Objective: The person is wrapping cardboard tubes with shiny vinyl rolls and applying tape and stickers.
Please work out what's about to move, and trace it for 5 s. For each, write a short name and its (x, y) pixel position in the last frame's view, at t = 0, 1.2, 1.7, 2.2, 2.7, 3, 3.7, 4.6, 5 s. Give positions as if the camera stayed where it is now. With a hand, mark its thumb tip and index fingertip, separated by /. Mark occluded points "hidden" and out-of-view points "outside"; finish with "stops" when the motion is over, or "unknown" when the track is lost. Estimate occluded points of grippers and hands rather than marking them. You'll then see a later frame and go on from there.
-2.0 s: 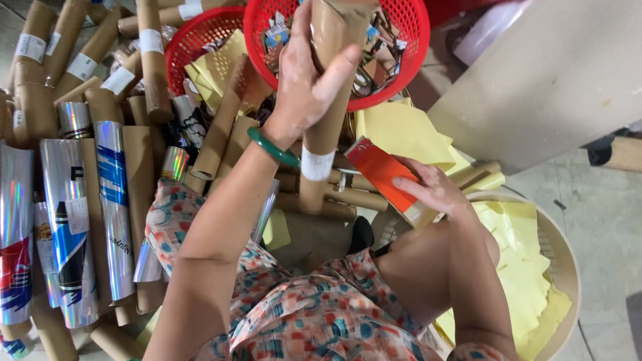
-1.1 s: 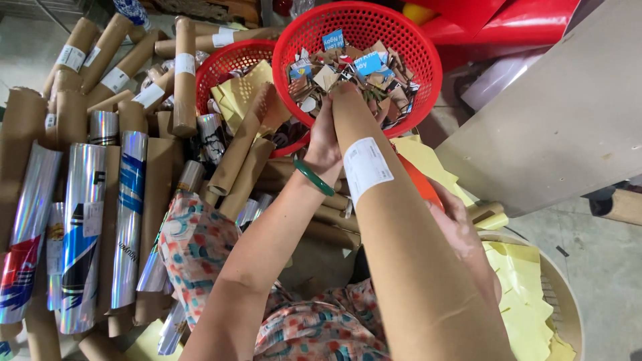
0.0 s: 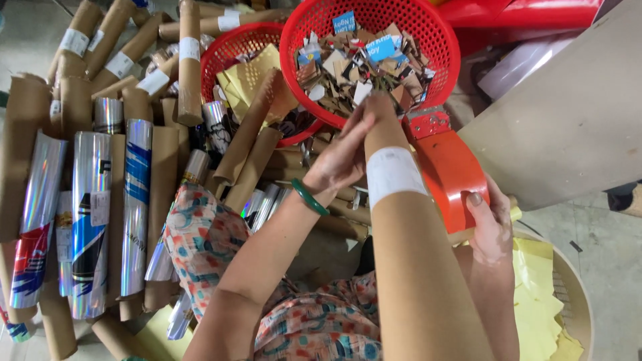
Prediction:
cardboard tube with white label: (401, 201) (377, 137) (373, 184) (347, 216) (333, 224) stops
orange tape dispenser: (449, 175) (418, 164) (415, 164) (436, 164) (427, 182) (428, 188) (426, 186) (437, 204) (430, 211)
round cardboard cap: hidden hidden hidden hidden hidden hidden hidden (360, 110) (337, 192)
left hand: (365, 115)/(368, 101) (386, 162)/(369, 130) (364, 214)/(357, 162) (346, 238)/(347, 195) (353, 203)/(352, 184) (358, 138)/(356, 136) (343, 124)/(332, 114) (351, 107)/(347, 100) (326, 178)/(330, 170)
right hand: (471, 195)/(465, 167) (427, 170)/(431, 141) (430, 170)/(429, 145) (453, 171)/(451, 144) (442, 196)/(443, 168) (439, 207)/(446, 180) (435, 202)/(444, 175) (451, 225)/(459, 196) (446, 236)/(451, 203)

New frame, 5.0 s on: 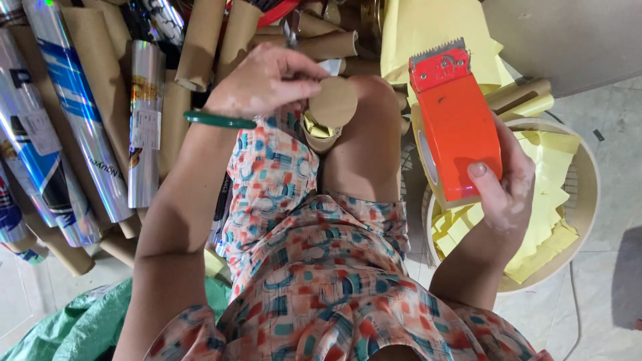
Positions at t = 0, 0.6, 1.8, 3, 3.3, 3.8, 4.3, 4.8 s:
cardboard tube with white label: (321, 135) (321, 135) (321, 135) (311, 133) (299, 129) (248, 140) (262, 153) (254, 163)
orange tape dispenser: (456, 130) (440, 147) (414, 173) (391, 168) (370, 164) (380, 140) (390, 146) (371, 163)
round cardboard cap: (333, 101) (322, 134) (305, 142) (307, 129) (294, 124) (243, 134) (261, 149) (252, 158)
left hand: (318, 81)/(324, 68) (306, 121)/(311, 109) (323, 102)/(334, 108) (333, 146)/(290, 95) (320, 127)/(276, 98) (266, 148)/(231, 117) (274, 180)/(256, 125) (250, 160)/(264, 153)
right hand: (473, 166)/(487, 119) (463, 185)/(472, 137) (456, 222)/(439, 151) (413, 188)/(393, 134) (387, 194)/(371, 133) (419, 159)/(390, 106) (435, 166)/(404, 112) (426, 188)/(381, 123)

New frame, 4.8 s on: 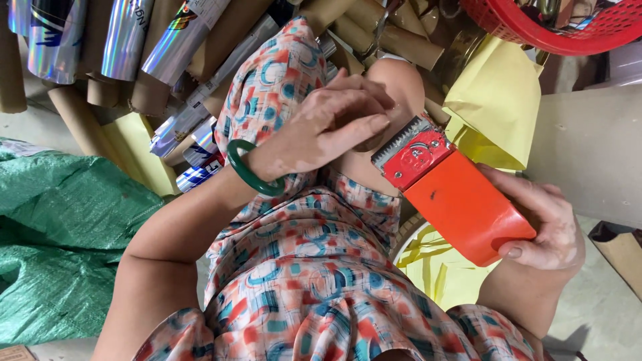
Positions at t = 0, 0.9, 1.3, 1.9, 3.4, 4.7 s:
cardboard tube with white label: (363, 130) (363, 118) (367, 114) (368, 115) (383, 140) hidden
orange tape dispenser: (456, 198) (431, 174) (424, 170) (472, 197) (475, 87) (483, 79)
round cardboard cap: (368, 125) (367, 115) (370, 110) (371, 112) (392, 135) hidden
left hand: (377, 129)/(378, 128) (353, 91)/(339, 44) (392, 113)/(387, 87) (387, 126)/(371, 78) (408, 161)/(410, 86) (426, 94)/(488, 74)
right hand: (504, 250)/(488, 171) (456, 203)/(452, 146) (430, 215)/(433, 162) (486, 242)/(508, 183) (508, 97)/(493, 72) (516, 93)/(503, 57)

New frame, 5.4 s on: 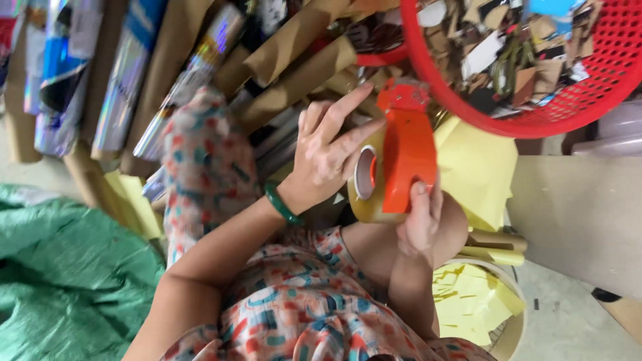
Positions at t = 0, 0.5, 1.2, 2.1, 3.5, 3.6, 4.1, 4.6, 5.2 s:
orange tape dispenser: (399, 155) (401, 142) (373, 142) (347, 121) (204, 168) stops
white paper label: (191, 83) (191, 83) (191, 83) (191, 83) (191, 83) (191, 83) (191, 83) (184, 81) (178, 78)
left hand: (363, 140)/(381, 119) (347, 154)/(368, 136) (293, 107)/(300, 91) (316, 138)/(324, 108) (284, 97)/(281, 70) (280, 103)/(276, 77) (282, 129)/(280, 104) (197, 103)/(180, 76) (169, 100)/(154, 76)
right hand: (423, 180)/(432, 157) (420, 177)/(428, 139) (402, 158)/(411, 138) (330, 133)/(359, 112) (316, 61)/(330, 37) (309, 61)/(320, 37) (315, 103)/(330, 76) (259, 131)/(266, 102) (237, 134)/(240, 105)

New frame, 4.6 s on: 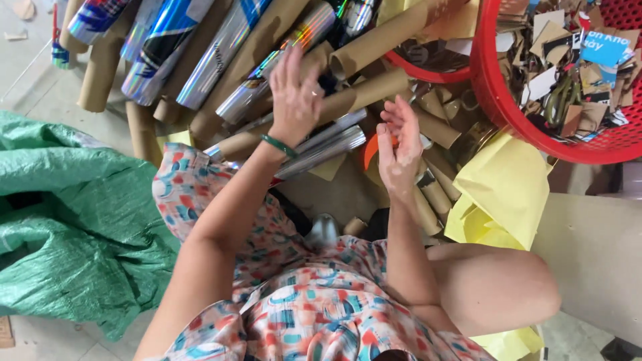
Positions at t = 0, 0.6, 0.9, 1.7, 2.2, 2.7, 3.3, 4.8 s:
holographic vinyl roll with gold cartoon print: (273, 66) (297, 60) (290, 66) (418, 79) (398, 92) (395, 79) (389, 73) (380, 55)
white paper label: (311, 60) (297, 62) (292, 62) (393, 100) (380, 110) (375, 102) (370, 100) hidden
left hand: (315, 87)/(317, 57) (277, 81)/(273, 55) (275, 85)/(268, 58) (347, 110)/(342, 84) (333, 105)/(331, 83) (337, 112)/(335, 92) (333, 114)/(338, 97) (341, 112)/(335, 90)
right hand: (382, 126)/(399, 99) (349, 124)/(361, 98) (358, 123)/(371, 97) (382, 110)/(395, 91) (366, 119)/(382, 95) (365, 112)/(374, 94) (354, 113)/(365, 92) (362, 97)/(362, 87)

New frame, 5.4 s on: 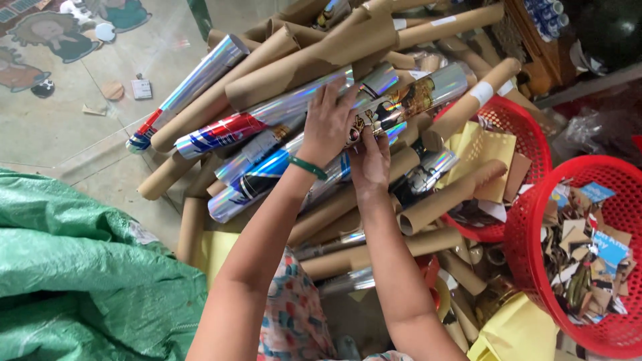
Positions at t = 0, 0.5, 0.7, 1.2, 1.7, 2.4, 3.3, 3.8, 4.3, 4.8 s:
holographic vinyl roll with gold cartoon print: (396, 105) (394, 106) (396, 109) (430, 193) (408, 217) (413, 229) (408, 233) (408, 246) (401, 233) (379, 199)
plain cardboard tube: (311, 62) (327, 73) (347, 78) (435, 160) (429, 199) (453, 221) (450, 245) stops
white paper label: hidden hidden hidden hidden hidden hidden (407, 234) (406, 248) (400, 235) (403, 245)
left hand: (353, 110)/(356, 85) (338, 77)/(338, 47) (353, 87)/(353, 58) (422, 175)/(408, 141) (394, 215)/(386, 186) (405, 229)/(409, 194) (402, 243)/(396, 228) (400, 260)/(398, 234) (402, 250)/(398, 221) (372, 213)/(378, 186)
right hand: (369, 129)/(370, 123) (371, 123)/(375, 117) (371, 131)/(373, 127) (425, 212)/(426, 200) (399, 227)/(410, 221) (403, 235)/(416, 233) (412, 246)/(416, 241) (434, 245)/(432, 247) (404, 241)/(405, 242) (412, 244)/(417, 243)

